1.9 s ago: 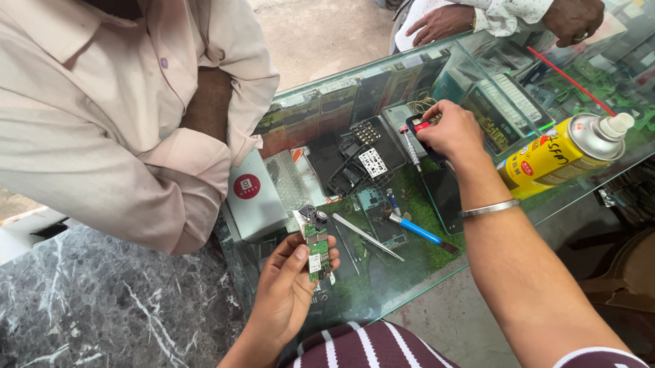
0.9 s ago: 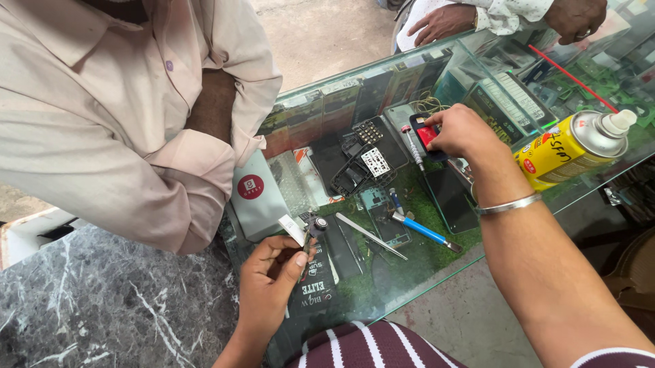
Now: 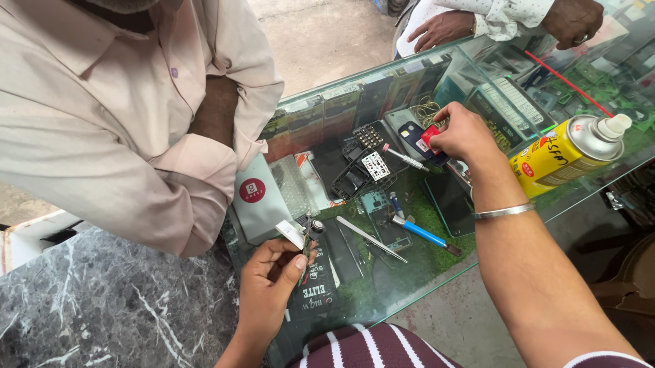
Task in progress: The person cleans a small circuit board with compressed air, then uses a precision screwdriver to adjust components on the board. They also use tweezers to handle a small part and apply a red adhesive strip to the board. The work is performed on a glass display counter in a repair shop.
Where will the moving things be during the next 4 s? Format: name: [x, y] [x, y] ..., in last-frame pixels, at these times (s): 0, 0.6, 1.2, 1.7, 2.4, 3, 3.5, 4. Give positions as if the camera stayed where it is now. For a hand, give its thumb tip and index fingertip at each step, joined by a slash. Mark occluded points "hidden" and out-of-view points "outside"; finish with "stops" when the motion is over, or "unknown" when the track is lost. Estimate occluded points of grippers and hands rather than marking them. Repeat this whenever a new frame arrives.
green phone circuit board with small screen: [306, 245] [303, 253] [300, 251] [305, 249] [303, 266] [305, 268] [305, 265] [307, 261]
red phone battery: [431, 137] [411, 153] [362, 220] [327, 246] [310, 246] [312, 249] stops
left hand: [301, 258]/[303, 250] [290, 253]/[299, 244] [285, 251]/[294, 244] [292, 253]/[300, 247] [289, 248]/[305, 244] [290, 247]/[306, 246] [294, 249]/[310, 246] [302, 257]/[313, 247]
right hand: [434, 143]/[442, 122] [412, 163]/[420, 147] [368, 228]/[374, 226] [338, 248]/[325, 237] [318, 241]/[309, 230] [318, 246]/[311, 234] [326, 282]/[312, 232] [326, 277]/[318, 229]

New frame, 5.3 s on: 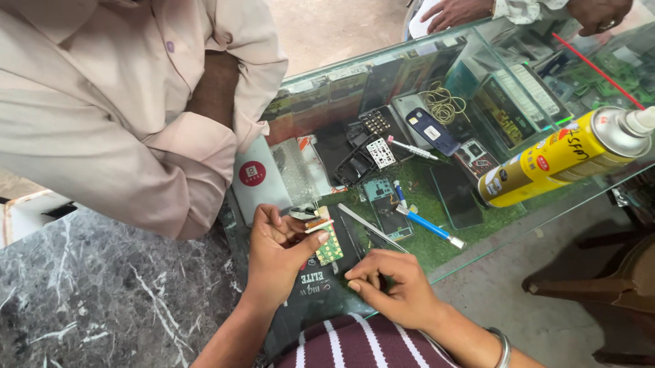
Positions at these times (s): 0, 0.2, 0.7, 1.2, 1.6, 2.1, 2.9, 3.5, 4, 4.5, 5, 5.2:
green phone circuit board with small screen: [325, 237] [325, 236] [314, 229] [318, 240] stops
metal tweezers: [372, 228] [372, 228] [369, 225] [402, 239] [389, 258] [387, 257] stops
left hand: [321, 235]/[282, 222] [317, 233]/[284, 218] [313, 232]/[285, 215] [322, 246]/[288, 229] [322, 246]/[288, 232] [322, 248]/[286, 235] stops
right hand: [356, 284]/[353, 276] [368, 268]/[365, 261] [385, 252]/[382, 227] [372, 240]/[375, 233] [352, 256]/[362, 252] [350, 256]/[360, 252] [347, 255]/[358, 249] stops

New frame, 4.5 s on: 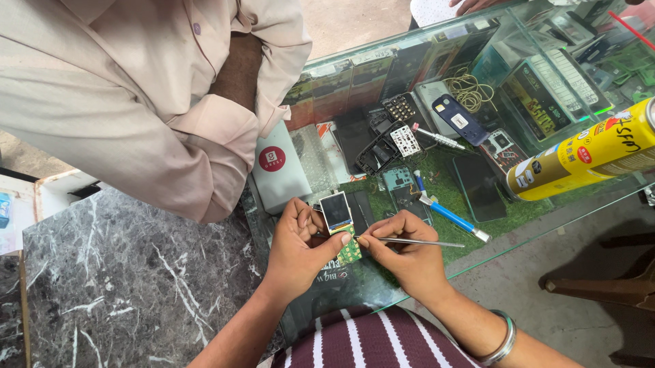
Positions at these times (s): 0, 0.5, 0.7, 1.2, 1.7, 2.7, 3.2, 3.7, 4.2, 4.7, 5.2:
metal tweezers: [409, 241] [409, 241] [409, 242] [409, 242] [409, 242] [411, 242] [411, 242] [411, 243] [411, 243] [411, 243] [426, 236]
right hand: [368, 241]/[380, 237] [367, 241]/[380, 239] [366, 241]/[378, 241] [367, 241]/[378, 239] [366, 242]/[379, 240] [366, 241]/[378, 240] [365, 242]/[378, 242] [366, 242]/[378, 242] [365, 243]/[377, 241] [365, 244]/[376, 242] [386, 228]/[396, 227]

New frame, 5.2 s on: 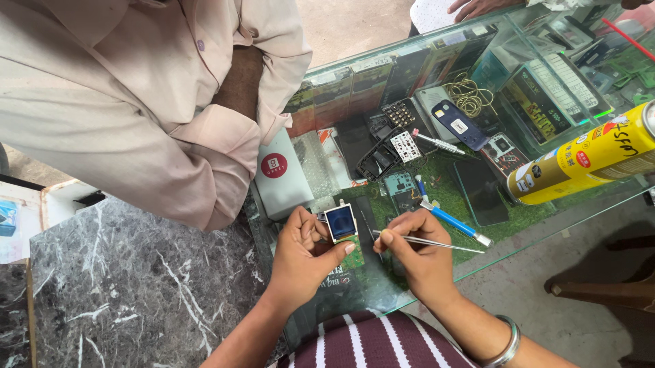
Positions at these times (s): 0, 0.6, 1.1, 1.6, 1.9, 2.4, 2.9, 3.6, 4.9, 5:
metal tweezers: [428, 242] [420, 246] stops
right hand: [387, 235]/[397, 233] [386, 229]/[380, 219] [379, 234]/[378, 225] [378, 234]/[379, 226] [379, 234]/[380, 227] [378, 236]/[378, 227] [376, 236]/[376, 227] stops

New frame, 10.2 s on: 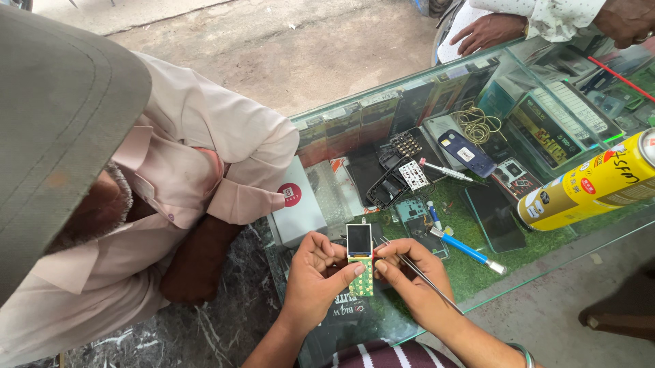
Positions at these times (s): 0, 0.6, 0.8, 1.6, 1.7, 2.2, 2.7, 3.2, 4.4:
green phone circuit board with small screen: [359, 260] [367, 256] [366, 258] [354, 245] [353, 243] [353, 241] [356, 244] [351, 261] [342, 248]
red phone battery: [372, 256] [379, 263] [377, 264] [378, 270] [381, 271] [388, 270] stops
metal tweezers: [422, 275] [427, 279] [427, 280] [430, 279] [433, 280] [433, 276] [448, 283] [456, 294] [424, 277]
left hand: [358, 267]/[332, 253] [375, 283]/[363, 241] [374, 282]/[364, 238] [355, 264]/[349, 228] [353, 263]/[347, 230] [351, 263]/[347, 229] [355, 271]/[342, 229] [365, 274]/[340, 235] [352, 259]/[326, 221]
right hand: [381, 267]/[381, 257] [381, 271]/[395, 265] [384, 271]/[398, 267] [387, 265]/[399, 261] [389, 266]/[399, 261] [399, 262]/[405, 256] [416, 255]/[410, 249] [417, 264]/[408, 252] [424, 266]/[412, 268]

